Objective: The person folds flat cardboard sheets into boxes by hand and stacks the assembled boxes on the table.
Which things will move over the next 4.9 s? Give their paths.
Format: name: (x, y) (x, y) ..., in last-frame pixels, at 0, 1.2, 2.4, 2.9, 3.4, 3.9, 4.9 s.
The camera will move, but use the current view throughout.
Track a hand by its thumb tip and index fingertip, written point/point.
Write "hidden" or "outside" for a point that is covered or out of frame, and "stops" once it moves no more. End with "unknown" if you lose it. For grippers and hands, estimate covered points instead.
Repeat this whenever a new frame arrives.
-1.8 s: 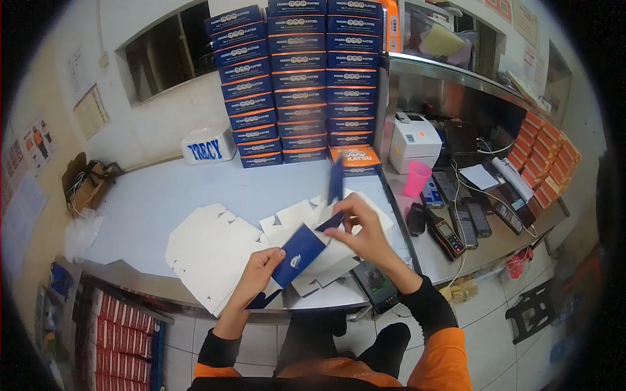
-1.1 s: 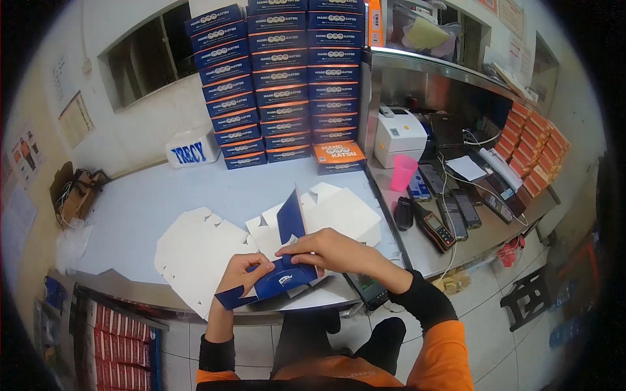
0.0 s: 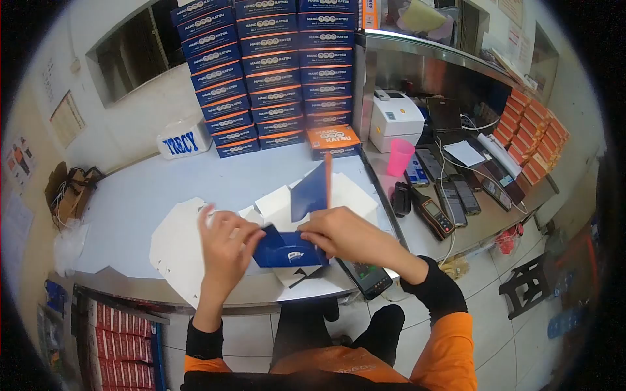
blue and orange cardboard box: (291, 239) (266, 238) (270, 238) (277, 222) (286, 225) stops
left hand: (266, 238)/(263, 235) (258, 241)/(253, 242) (251, 240)/(247, 236) (233, 239)/(231, 237) (260, 239)/(253, 233) (270, 246)/(259, 226) (273, 253)/(270, 222)
right hand: (306, 240)/(305, 237) (306, 209)/(294, 187) (292, 243)/(295, 240) (310, 209)/(313, 185) (318, 213)/(315, 193) (322, 222)/(320, 200) (329, 237)/(323, 228)

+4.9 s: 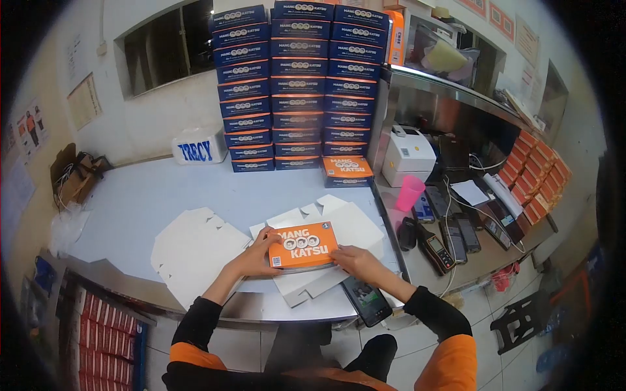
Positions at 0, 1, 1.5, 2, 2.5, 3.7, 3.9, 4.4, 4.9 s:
blue and orange cardboard box: (302, 246) (346, 154) stops
blue and orange cardboard box: (342, 227) (342, 227) (314, 220) (299, 231) (277, 204) (283, 269) (289, 267) (297, 257) (294, 257)
left hand: (282, 274)/(282, 244) (319, 294)/(320, 277) (285, 234)/(287, 238) (279, 233)/(279, 229) (248, 179)/(247, 180) (268, 272)/(272, 265) (269, 267)/(274, 261) (256, 260)/(261, 254) (253, 254)/(235, 227)
right hand: (338, 264)/(333, 255) (357, 180)/(355, 168) (339, 273)/(330, 262) (312, 221)/(308, 204) (304, 261)/(302, 251) (296, 266)/(290, 250) (298, 262)/(290, 248) (311, 250)/(310, 246) (316, 256)/(313, 252)

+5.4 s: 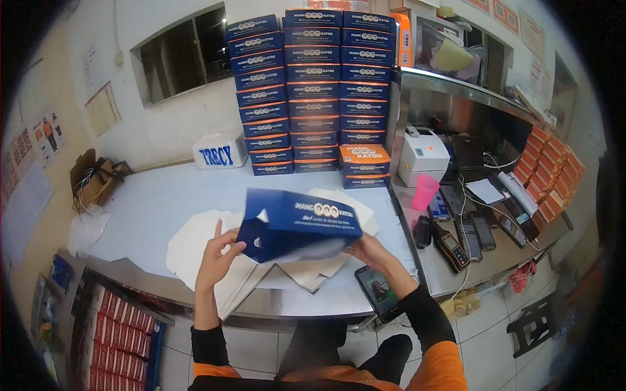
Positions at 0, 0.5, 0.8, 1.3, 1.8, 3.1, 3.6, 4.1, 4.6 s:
blue and orange cardboard box: (298, 227) (298, 261) (298, 263) (303, 247) (304, 235) (313, 252) (317, 230) (322, 240) (318, 243)
left hand: (246, 246)/(249, 243) (299, 257)/(296, 264) (303, 261)/(299, 262) (277, 246)/(274, 240) (286, 254)/(286, 251) (276, 270)/(276, 264) (289, 245)/(278, 218) (297, 259)/(291, 238) (292, 266)/(293, 246)
right hand: (356, 223)/(341, 220) (325, 249)/(326, 234) (319, 254)/(319, 251) (326, 250)/(330, 250) (314, 256)/(320, 255) (337, 234)/(337, 221) (350, 235)/(352, 212) (347, 246)/(347, 228) (349, 256)/(351, 247)

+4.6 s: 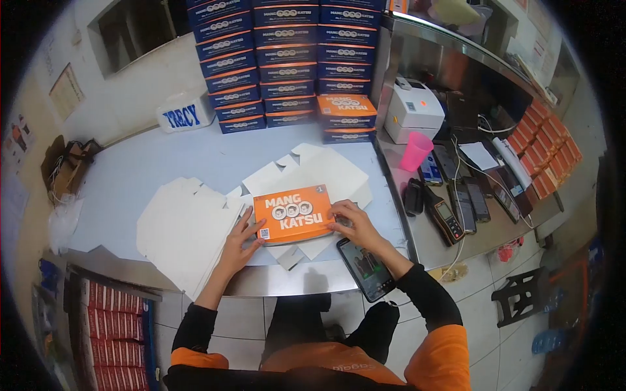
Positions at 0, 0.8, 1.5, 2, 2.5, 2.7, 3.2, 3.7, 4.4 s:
blue and orange cardboard box: (292, 215) (291, 198) (346, 92) (352, 94) stops
blue and orange cardboard box: (313, 174) (313, 174) (313, 174) (313, 174) (313, 174) (320, 219) (315, 214) stops
left hand: (263, 241)/(263, 218) (249, 191)/(263, 191) (317, 249)/(317, 230) (305, 239)/(306, 239) (307, 246)/(311, 239) (311, 250)/(314, 236) (320, 252)/(321, 228) unknown
right hand: (330, 228)/(331, 217) (314, 226)/(295, 208) (358, 117)/(351, 96) (337, 192)/(334, 175) (330, 231)/(326, 225) (338, 228)/(334, 222) (341, 233)/(339, 224) (351, 229)/(345, 215) (347, 220)/(343, 208)

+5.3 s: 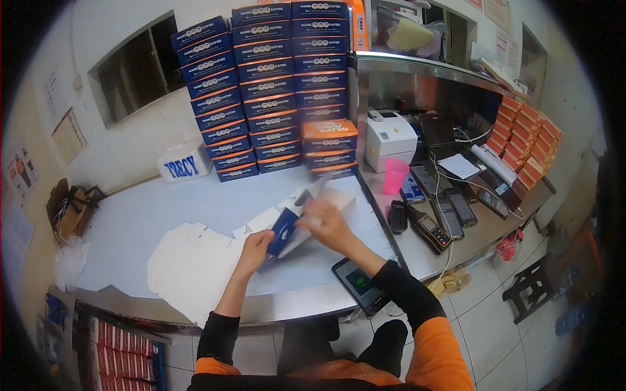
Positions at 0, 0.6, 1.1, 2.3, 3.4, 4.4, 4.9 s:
blue and orange cardboard box: (291, 223) (281, 243) (286, 258) (271, 222) (273, 264) (278, 242) (278, 258)
left hand: (273, 233)/(277, 243) (265, 244)/(270, 254) (279, 254)/(287, 263) (229, 250)/(217, 231) (275, 260)/(269, 268) (245, 258)/(239, 255) (250, 290)/(242, 272)
right hand: (308, 227)/(304, 223) (305, 219)/(305, 203) (296, 251)/(290, 241) (337, 213)/(324, 215) (293, 259)/(294, 251) (275, 292)/(267, 278) (300, 229)/(291, 218)

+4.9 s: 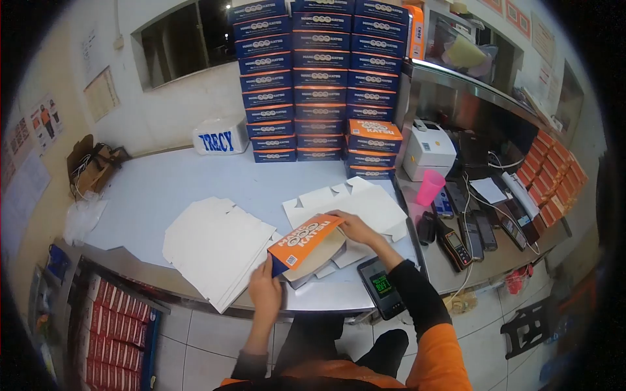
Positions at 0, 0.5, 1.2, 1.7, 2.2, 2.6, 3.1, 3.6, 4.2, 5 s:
blue and orange cardboard box: (308, 247) (322, 225) (322, 230) (317, 214) (371, 119) (371, 114) (381, 120) stops
blue and orange cardboard box: (352, 207) (352, 207) (352, 207) (352, 207) (352, 207) (316, 180) (353, 187) (363, 231) (363, 242) (359, 243)
left hand: (275, 276)/(270, 256) (298, 240)/(285, 211) (295, 250)/(295, 231) (288, 217)/(274, 212) (342, 262)/(346, 241) (334, 256)/(339, 247) (316, 224)/(322, 227) (308, 245)/(309, 257) (311, 256)/(313, 268) (270, 243)/(280, 252)
right hand: (335, 223)/(328, 211) (346, 225)/(352, 200) (354, 241)/(353, 225) (345, 228)/(350, 204) (383, 146)/(376, 124) (379, 145)/(377, 120) (362, 228)/(367, 202) (335, 250)/(332, 233) (335, 256)/(331, 241) (349, 238)/(345, 233)

